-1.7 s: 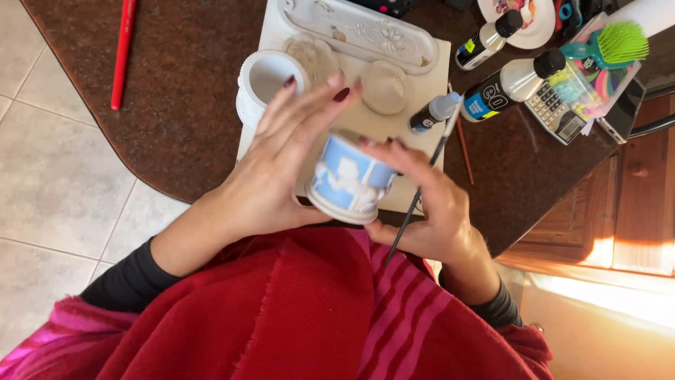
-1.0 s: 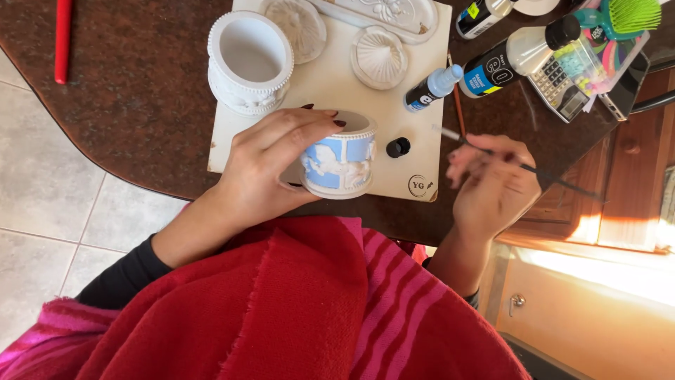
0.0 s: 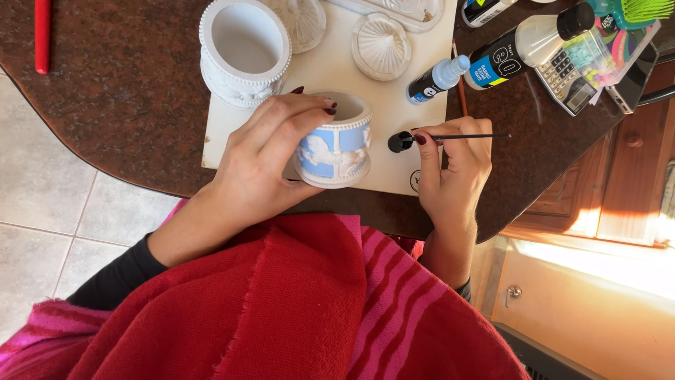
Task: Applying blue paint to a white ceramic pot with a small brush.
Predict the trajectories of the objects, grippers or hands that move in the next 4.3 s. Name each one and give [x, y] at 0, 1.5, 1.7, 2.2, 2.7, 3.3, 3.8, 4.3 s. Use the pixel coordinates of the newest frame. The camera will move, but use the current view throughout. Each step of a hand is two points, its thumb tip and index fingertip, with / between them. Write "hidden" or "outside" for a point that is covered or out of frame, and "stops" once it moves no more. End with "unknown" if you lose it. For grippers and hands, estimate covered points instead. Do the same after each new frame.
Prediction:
thin black paintbrush: [457, 137] [410, 217] [409, 217] [408, 216] [407, 220] [408, 222] [410, 224] [412, 227]
right hand: [418, 132]/[419, 132] [379, 183]/[388, 188] [378, 183]/[386, 187] [377, 182]/[385, 186] [375, 183]/[387, 187] [374, 185]/[388, 189] [377, 186]/[391, 191] [379, 188]/[393, 194]

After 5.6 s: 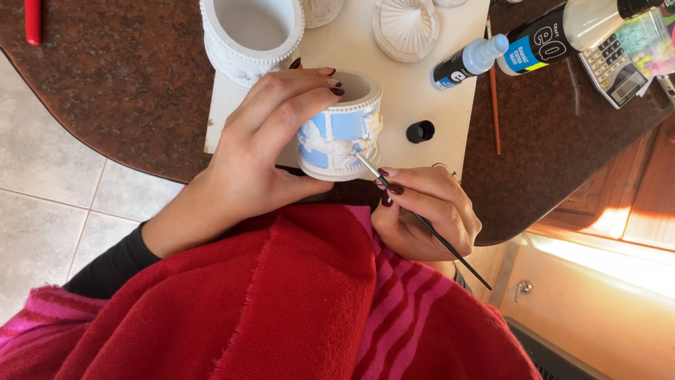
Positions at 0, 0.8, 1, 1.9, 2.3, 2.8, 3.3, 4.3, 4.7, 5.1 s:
thin black paintbrush: [424, 222] [442, 195] [442, 194] [446, 197] [444, 200] [440, 205] [435, 205] [434, 210] [452, 173] [453, 169]
left hand: [338, 167]/[332, 96] [342, 169]/[333, 99] [343, 170]/[334, 98] [342, 172]/[333, 101] [341, 170]/[333, 98] [334, 166]/[327, 94] [337, 160]/[324, 91] [335, 159]/[323, 85] [334, 167]/[326, 92] [337, 168]/[325, 92]
right hand: [391, 179]/[399, 187] [402, 170]/[408, 171] [401, 169]/[408, 170] [403, 176]/[412, 174] [403, 175]/[412, 174] [399, 175]/[409, 178] [398, 172]/[408, 177] [393, 176]/[405, 179] [439, 173]/[437, 160] [415, 163]/[419, 150]

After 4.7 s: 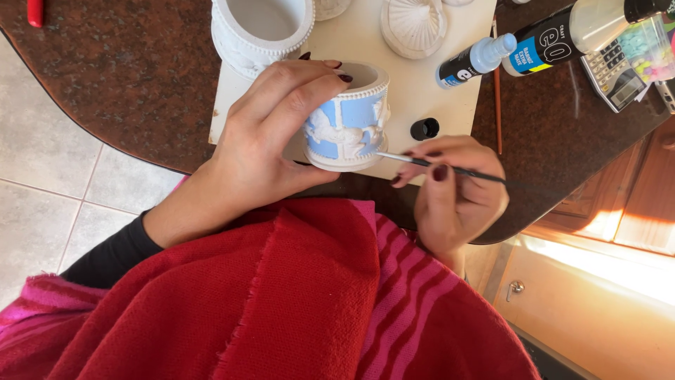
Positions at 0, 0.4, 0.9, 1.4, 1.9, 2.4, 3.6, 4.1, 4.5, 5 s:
thin black paintbrush: [461, 171] [462, 167] [463, 172] [467, 173] [474, 164] [478, 164] [479, 171] [446, 223] [442, 225] [438, 227]
left hand: [342, 161]/[339, 84] [345, 163]/[338, 84] [349, 163]/[340, 86] [352, 163]/[346, 86] [347, 162]/[346, 86] [347, 161]/[347, 87] [351, 162]/[346, 85] [346, 153]/[337, 81] [350, 155]/[342, 78] [353, 154]/[343, 78]
right hand: [448, 170]/[445, 157] [423, 160]/[428, 147] [423, 164]/[431, 151] [424, 161]/[433, 151] [418, 155]/[421, 154] [422, 154]/[425, 153] [431, 158]/[438, 148] [407, 186]/[423, 181] [401, 181]/[415, 180] [400, 178]/[411, 182]

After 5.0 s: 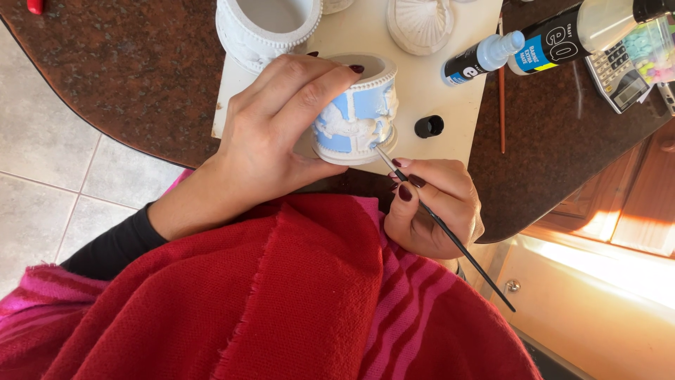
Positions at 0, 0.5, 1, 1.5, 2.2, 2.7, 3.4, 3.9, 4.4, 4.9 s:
thin black paintbrush: [444, 227] [443, 230] [443, 231] [444, 231] [445, 230] [473, 225] [461, 210] [458, 221] [452, 224] [463, 220]
right hand: [405, 177]/[417, 181] [404, 180]/[416, 184] [402, 181]/[416, 185] [403, 179]/[417, 184] [403, 180]/[417, 184] [433, 185]/[445, 181] [419, 171]/[431, 170] [415, 179]/[430, 179] [408, 182]/[422, 182] [422, 175]/[434, 175]

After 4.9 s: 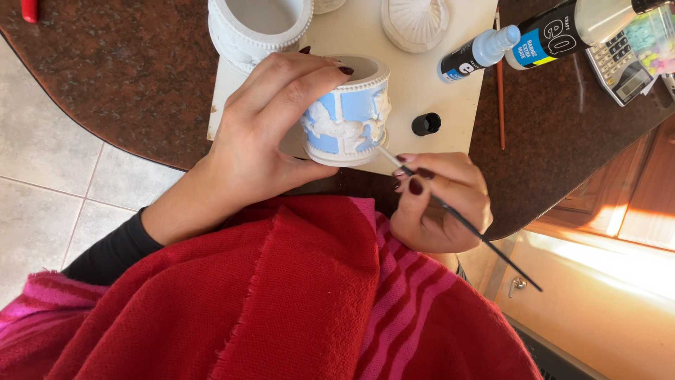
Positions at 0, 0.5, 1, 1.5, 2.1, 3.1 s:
blue and white ceramic pot: [346, 112] [345, 111] [345, 112] [345, 112] [343, 113] [355, 148]
thin black paintbrush: [458, 216] [459, 209] [450, 205] [452, 206] [454, 204] [438, 135]
left hand: [345, 153]/[338, 79] [344, 150]/[336, 84] [344, 152]/[335, 84] [346, 152]/[337, 82] [344, 153]/[335, 80] [340, 188]/[347, 106]
right hand: [416, 172]/[428, 172] [417, 172]/[431, 170] [409, 170]/[424, 167] [409, 168]/[421, 167] [414, 167]/[424, 166] [374, 178]/[412, 97]

